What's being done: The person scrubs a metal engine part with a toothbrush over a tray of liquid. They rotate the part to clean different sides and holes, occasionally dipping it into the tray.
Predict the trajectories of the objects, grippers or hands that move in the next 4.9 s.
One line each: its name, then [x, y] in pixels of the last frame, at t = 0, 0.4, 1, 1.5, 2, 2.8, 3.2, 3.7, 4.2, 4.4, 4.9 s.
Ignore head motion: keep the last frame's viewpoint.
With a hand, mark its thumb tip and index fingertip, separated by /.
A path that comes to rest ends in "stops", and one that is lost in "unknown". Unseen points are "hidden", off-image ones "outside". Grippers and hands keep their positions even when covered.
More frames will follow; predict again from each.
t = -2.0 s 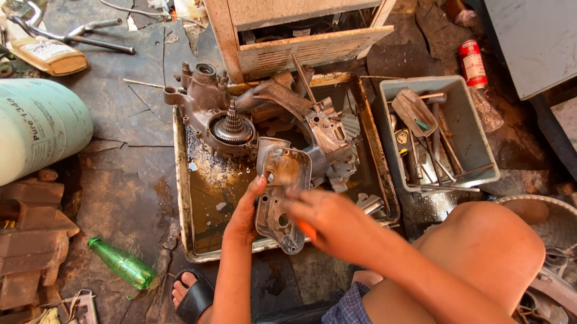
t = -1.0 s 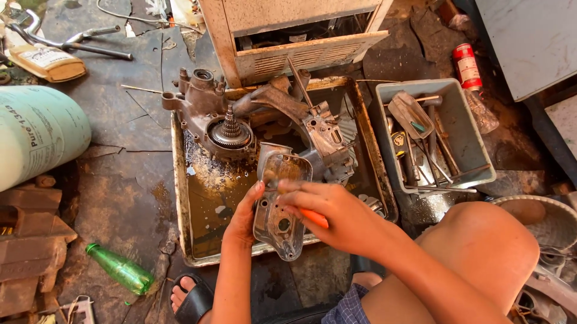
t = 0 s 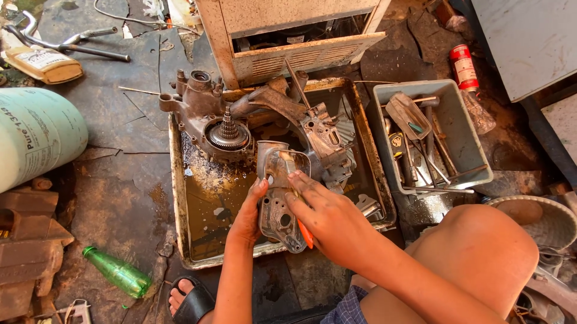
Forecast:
gray cast-metal engine housing: [281, 195] [278, 193] [269, 189] [269, 180] [265, 176] [275, 174] [267, 184] [266, 198] [280, 181] [289, 199] [299, 201]
orange-handled brush: [298, 209] [296, 204] [297, 204] [289, 208] [285, 216] [294, 219] [304, 240] [300, 245] [328, 231] [335, 232] [338, 242]
left hand: [266, 181]/[281, 170] [260, 180]/[275, 169] [249, 179]/[261, 167] [253, 176]/[257, 160] [248, 170]/[247, 163] [257, 167]/[267, 150] [236, 188]/[264, 167] [239, 206]/[265, 187] [254, 186]/[274, 167] [262, 203]/[280, 185] [272, 203]/[295, 186]
right hand: [306, 216]/[288, 194] [301, 214]/[285, 195] [301, 208]/[279, 187] [281, 213]/[276, 212] [284, 218]/[278, 213] [306, 228]/[307, 225] [300, 246]/[323, 249] [321, 250]/[305, 246] [321, 248]/[316, 229] [348, 248]/[325, 226] [328, 251]/[331, 250]

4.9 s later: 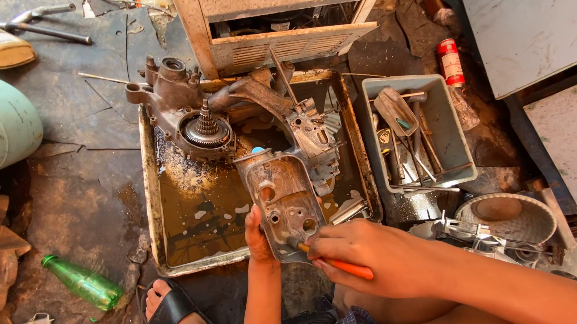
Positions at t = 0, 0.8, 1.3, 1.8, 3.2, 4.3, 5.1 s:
gray cast-metal engine housing: [282, 203] [283, 201] [279, 202] [277, 202] [281, 191] [278, 194] [284, 197]
orange-handled brush: [326, 257] [319, 269] [322, 267] [312, 257] [321, 245] [328, 227] [332, 231]
left hand: [253, 207]/[278, 187] [253, 205]/[297, 179] [254, 207]/[284, 180] [250, 210]/[274, 189] [268, 211]/[267, 190] [280, 219]/[261, 204] [293, 226]/[292, 234]
right hand: [316, 269]/[319, 267] [309, 277]/[323, 277] [311, 276]/[323, 273] [303, 268]/[290, 261] [342, 282]/[313, 245] [322, 229]/[330, 239] [318, 238]/[348, 243]

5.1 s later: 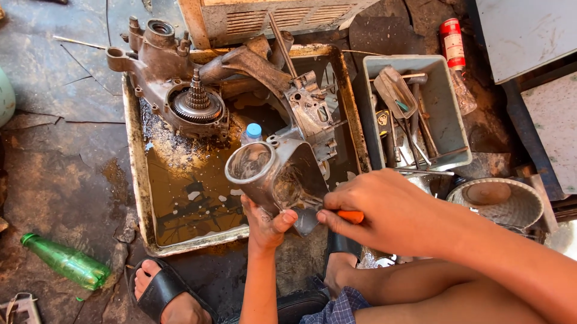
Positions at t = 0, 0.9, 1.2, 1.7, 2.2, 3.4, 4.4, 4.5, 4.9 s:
gray cast-metal engine housing: [281, 178] [259, 207] [247, 181] [263, 177] [252, 178] [260, 176] [255, 176] [250, 176] [261, 173]
orange-handled brush: [335, 212] [337, 225] [353, 210] [345, 209] [317, 236] [360, 196] [343, 207] [345, 190] [327, 234]
left hand: [290, 208]/[289, 215] [238, 213]/[231, 176] [208, 199]/[217, 168] [225, 178]/[248, 169] [215, 179]/[236, 158] [221, 174]/[253, 160] [216, 180]/[239, 162] [212, 181]/[231, 161] [222, 174]/[252, 159]
right hand: [321, 219]/[352, 225] [313, 227]/[338, 227] [341, 222]/[333, 222] [323, 213]/[322, 197] [304, 250]/[302, 240] [344, 203]/[334, 198] [322, 212]/[320, 209] [331, 201]/[323, 187] [313, 250]/[303, 233]

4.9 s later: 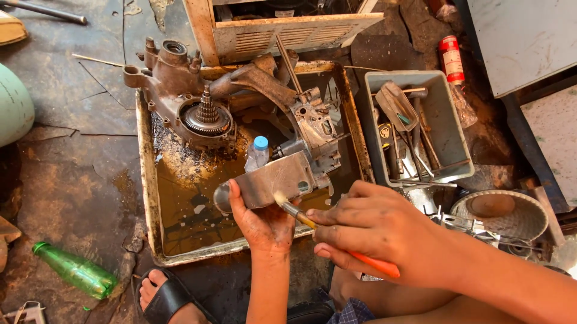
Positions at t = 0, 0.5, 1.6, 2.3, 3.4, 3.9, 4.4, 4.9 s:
gray cast-metal engine housing: [268, 183] [271, 181] [273, 176] [276, 177] [277, 175] [238, 190] [239, 189] [252, 184]
orange-handled brush: [334, 238] [329, 233] [306, 243] [302, 246] [296, 251] [296, 246] [305, 241] [299, 248]
left hand: [231, 184]/[260, 170] [240, 187]/[272, 175] [239, 182]/[275, 166] [243, 182]/[279, 165] [240, 184]/[274, 164] [233, 192]/[240, 180] [202, 201]/[223, 169] [219, 190]/[264, 161]
right hand: [320, 252]/[311, 236] [310, 246]/[315, 231] [295, 275]/[298, 248] [286, 263]/[306, 249] [280, 270]/[288, 245] [289, 276]/[278, 248] [300, 257]/[284, 240] [288, 261]/[277, 244]

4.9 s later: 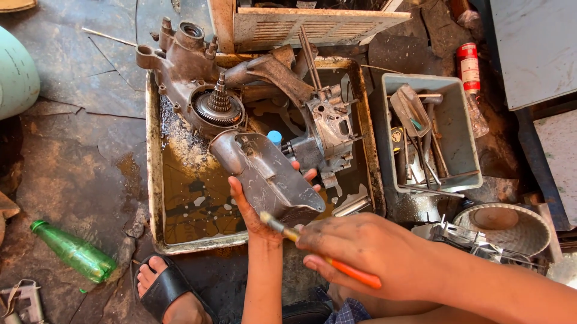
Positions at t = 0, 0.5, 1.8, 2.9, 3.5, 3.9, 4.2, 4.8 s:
gray cast-metal engine housing: [266, 178] [255, 173] [288, 197] [310, 201] [304, 198] [301, 200] [306, 201] [313, 200]
orange-handled brush: [319, 251] [330, 239] [342, 234] [354, 271] [373, 228] [370, 248] [377, 225] [386, 184]
left hand: [232, 182]/[279, 155] [229, 179]/[269, 152] [272, 185]/[295, 186] [302, 188]/[317, 183] [294, 194]/[317, 175] [291, 192]/[308, 182] [294, 191]/[293, 177] [303, 192]/[294, 175]
right hand: [308, 265]/[296, 245] [322, 258]/[312, 233] [331, 249]/[318, 225] [337, 278]/[358, 295] [357, 232]/[361, 239] [348, 257]/[357, 262] [353, 234]/[340, 226] [370, 195]/[358, 171]

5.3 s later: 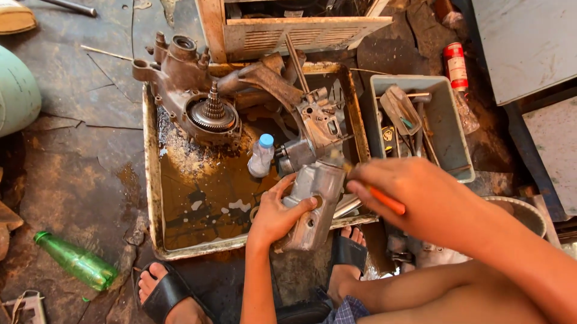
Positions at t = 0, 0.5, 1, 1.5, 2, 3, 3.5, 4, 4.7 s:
gray cast-metal engine housing: [313, 204] [310, 196] [316, 202] [314, 202] [308, 194] [295, 184] [299, 189] [294, 186] [301, 183]
orange-handled brush: [367, 185] [355, 194] [349, 195] [337, 195] [332, 187] [338, 182] [341, 219] [346, 212] [323, 233]
left hand: [314, 199]/[298, 173] [317, 193]/[293, 160] [316, 186]/[310, 186] [270, 169]/[293, 174] [259, 173]/[284, 162] [252, 179]/[257, 204] [245, 174]/[270, 159] [239, 177]/[261, 163] [250, 171]/[267, 171]
right hand: [352, 193]/[358, 190] [342, 204]/[337, 187] [334, 203]/[343, 203] [326, 198]/[324, 200] [321, 201]/[314, 182] [326, 192]/[318, 178] [320, 226]/[329, 229] [326, 217]/[337, 222] [310, 243]/[337, 246]

